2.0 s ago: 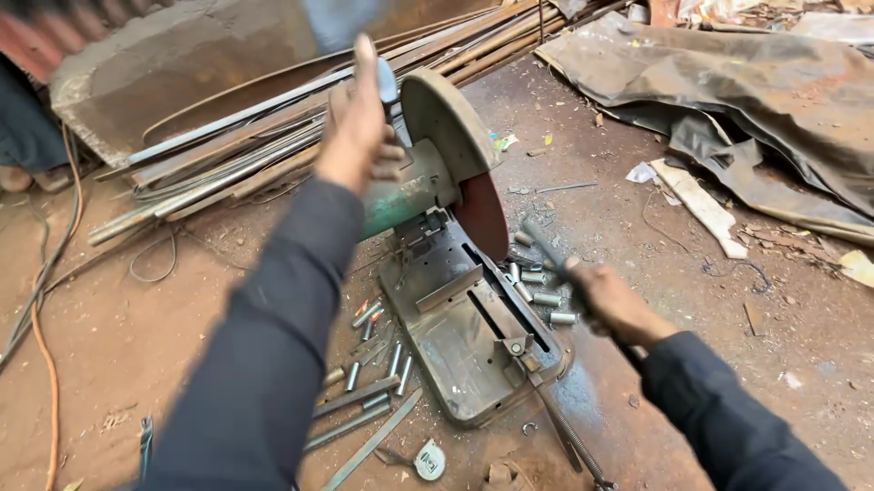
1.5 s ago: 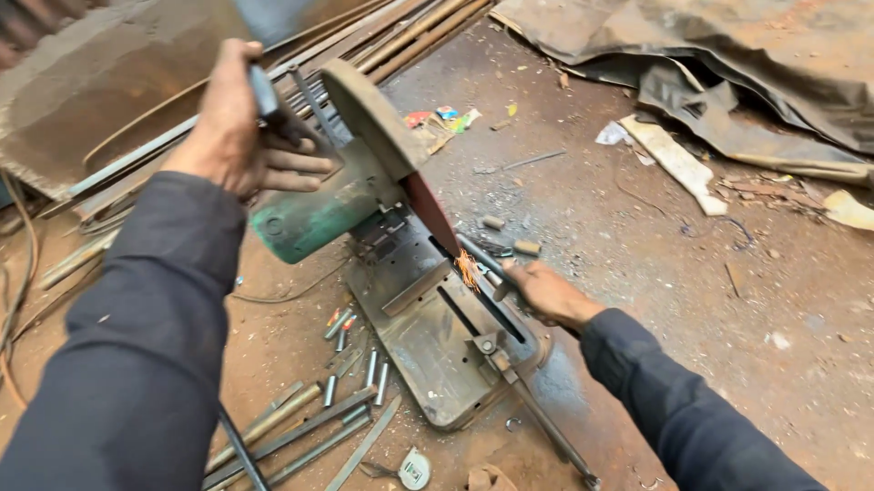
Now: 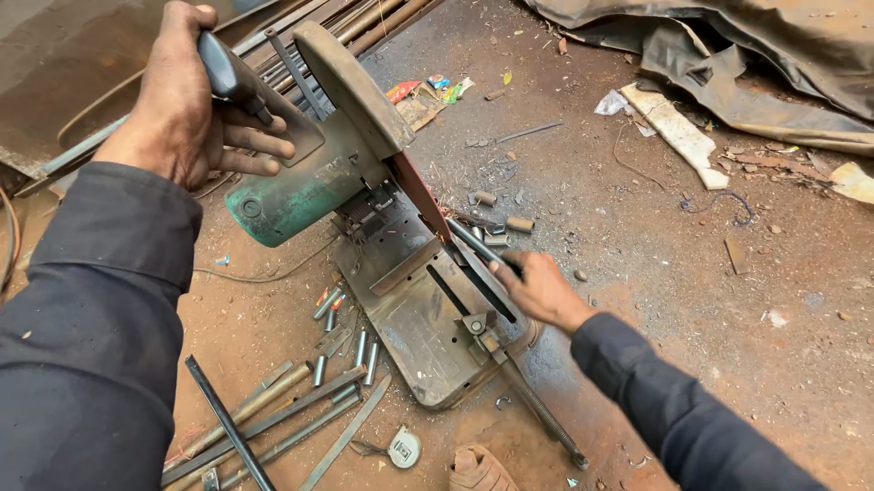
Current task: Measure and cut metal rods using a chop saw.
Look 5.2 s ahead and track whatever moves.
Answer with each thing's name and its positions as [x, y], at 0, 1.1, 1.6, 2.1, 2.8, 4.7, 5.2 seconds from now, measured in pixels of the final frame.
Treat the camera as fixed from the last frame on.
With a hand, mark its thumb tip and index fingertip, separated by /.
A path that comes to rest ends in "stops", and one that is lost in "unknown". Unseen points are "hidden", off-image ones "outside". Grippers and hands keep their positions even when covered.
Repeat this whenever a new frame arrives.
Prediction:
chop saw with green motor: [352, 161] [361, 156] [352, 164] [328, 177] [307, 197] stops
dark round metal pipe: [533, 293] [515, 294] [635, 226] [557, 272] [377, 388] [203, 450] [203, 450]
left hand: [200, 1]/[278, 106] [231, 43]/[277, 86] [223, 84]/[271, 96] [253, 53]/[279, 77] [397, 373]/[397, 335] outside outside
right hand: [494, 265]/[497, 259] [492, 270]/[497, 257] [482, 214]/[526, 239] [500, 252]/[551, 276] [408, 481]/[398, 448] unknown

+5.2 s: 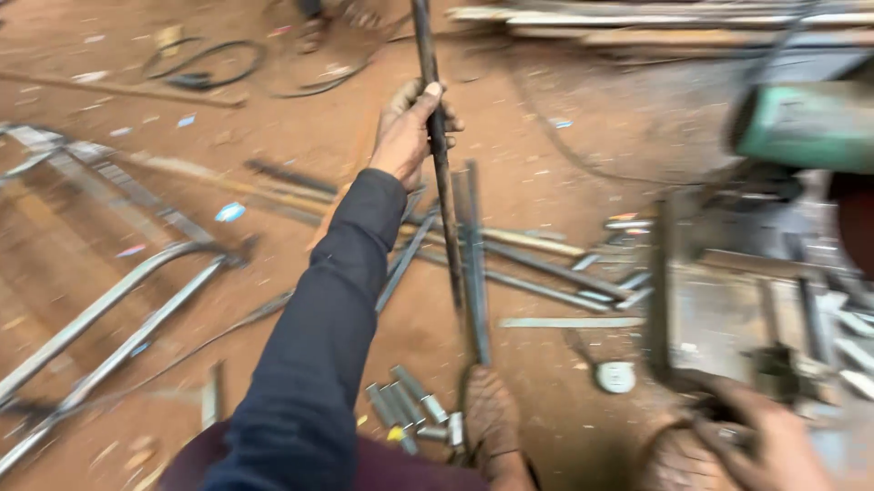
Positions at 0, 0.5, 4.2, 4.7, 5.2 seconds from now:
dark rod with flattened ends: [437, 143] [652, 295] [556, 366] stops
left hand: [435, 88]/[444, 91] [609, 255]/[598, 260] [465, 289]/[424, 240] [531, 323]/[523, 307] [609, 379]/[623, 344]
right hand: [691, 422]/[698, 385] [697, 358]/[718, 304] unknown

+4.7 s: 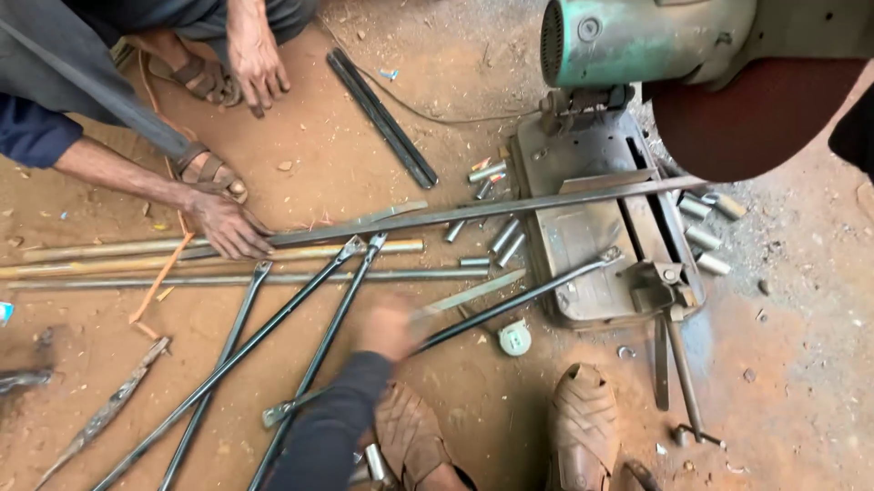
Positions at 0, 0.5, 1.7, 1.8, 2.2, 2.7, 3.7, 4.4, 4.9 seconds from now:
small round tape measure: [515, 338] [522, 337] [444, 268] [467, 262] [489, 245] [492, 243] [477, 261] [461, 256] [475, 259]
left hand: [429, 321]/[416, 305] [519, 350]/[523, 312] [467, 255]/[461, 250] [489, 249]/[485, 246] [506, 233]/[502, 228] [514, 233]/[508, 230] [490, 236]/[477, 235] [472, 233]/[463, 232] [480, 239]/[474, 240]

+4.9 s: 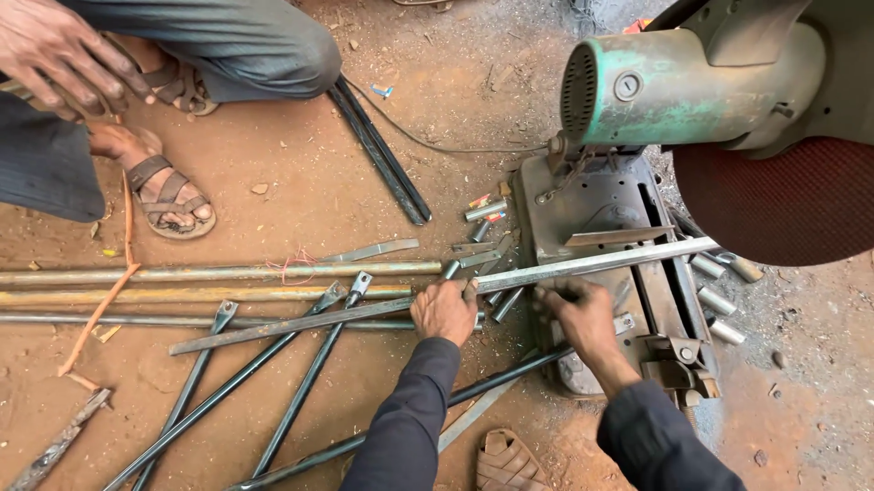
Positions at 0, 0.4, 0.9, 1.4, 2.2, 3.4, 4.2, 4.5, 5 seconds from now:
small round tape measure: [464, 306] [466, 302] [468, 305] [469, 306] [466, 305] [467, 312] [406, 358] [388, 438] [388, 438]
long square metal bar: [451, 295] [451, 295] [451, 295] [451, 295] [451, 295] [451, 295] [451, 295] [460, 298] [485, 271]
left hand: [472, 285]/[464, 283] [473, 281]/[463, 285] [472, 283]/[464, 295] [474, 282]/[466, 298] [478, 285]/[471, 290] [489, 298]/[482, 287] [429, 355]/[411, 326] [335, 332]/[316, 309] [398, 289]/[381, 268]
right hand: [544, 294]/[539, 288] [519, 282]/[523, 277] [512, 284]/[514, 278] [511, 283]/[512, 275] [586, 360]/[593, 353] [599, 377]/[600, 362] [599, 379]/[602, 365] [599, 382]/[601, 367] outside

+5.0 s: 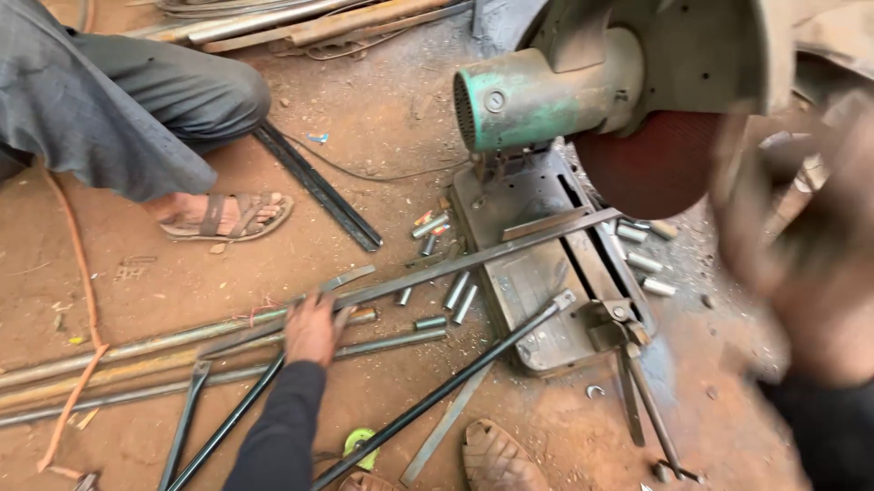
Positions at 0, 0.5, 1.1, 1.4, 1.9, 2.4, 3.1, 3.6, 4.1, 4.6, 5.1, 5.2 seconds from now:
chop saw with green motor: [601, 102] [597, 79] [621, 159] [615, 155] [609, 152] [605, 155] [608, 148] [602, 148] [599, 152] [604, 150] [598, 147] [590, 143]
long square metal bar: [423, 276] [483, 238] [509, 246] [515, 241] [528, 239] [533, 237] [537, 233] [535, 232] [537, 236] [542, 232] [543, 226] [532, 227]
left hand: [351, 310]/[333, 295] [423, 272]/[409, 257] [433, 279]/[432, 266] [446, 276]/[432, 266] [526, 249]/[493, 229] [525, 251]/[504, 232] [525, 251]/[504, 235] [529, 248]/[504, 237] [524, 250]/[505, 238] [525, 249]/[504, 235] [496, 246]/[489, 233] [498, 247]/[487, 235]
right hand: [687, 216]/[683, 205] outside [709, 164]/[675, 90] [715, 161]/[676, 79] [704, 159]/[684, 87] [708, 170]/[683, 106] [707, 163]/[683, 93] [698, 163]/[677, 97] [704, 166]/[678, 104] [701, 168]/[681, 101] [680, 176]/[652, 123] [687, 175]/[659, 113]

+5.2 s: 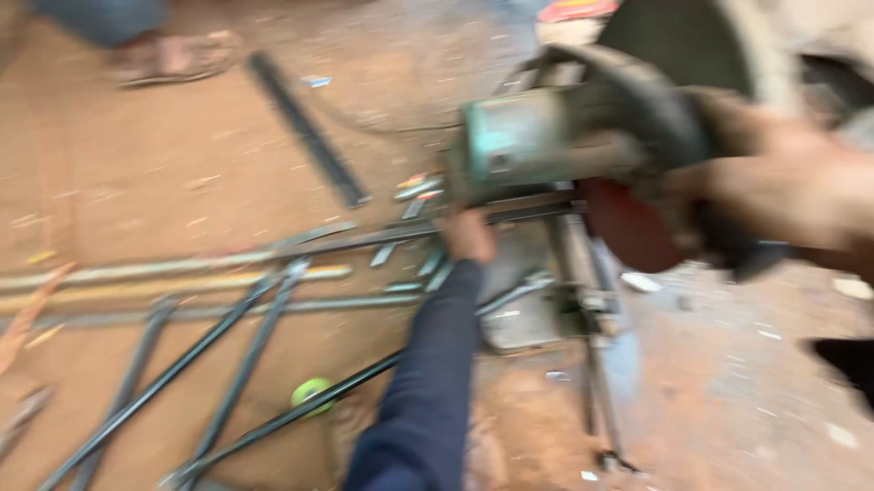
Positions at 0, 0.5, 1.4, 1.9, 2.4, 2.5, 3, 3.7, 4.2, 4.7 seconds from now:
chop saw with green motor: [601, 136] [601, 148] [600, 151] [599, 151] [597, 153] [595, 152] [593, 153] [599, 150] [609, 148] [606, 153]
long square metal bar: [533, 211] [541, 219] [542, 220] [540, 220] [545, 220] stops
left hand: [490, 226]/[482, 211] [511, 236]/[492, 218] stops
right hand: [677, 195]/[668, 121] [669, 198]/[681, 106] [661, 202]/[672, 115] [670, 192]/[674, 111] [662, 204]/[666, 121] [662, 204]/[669, 122] [654, 207]/[658, 127] [648, 209]/[668, 125] [652, 211]/[672, 126] [653, 219]/[676, 134]

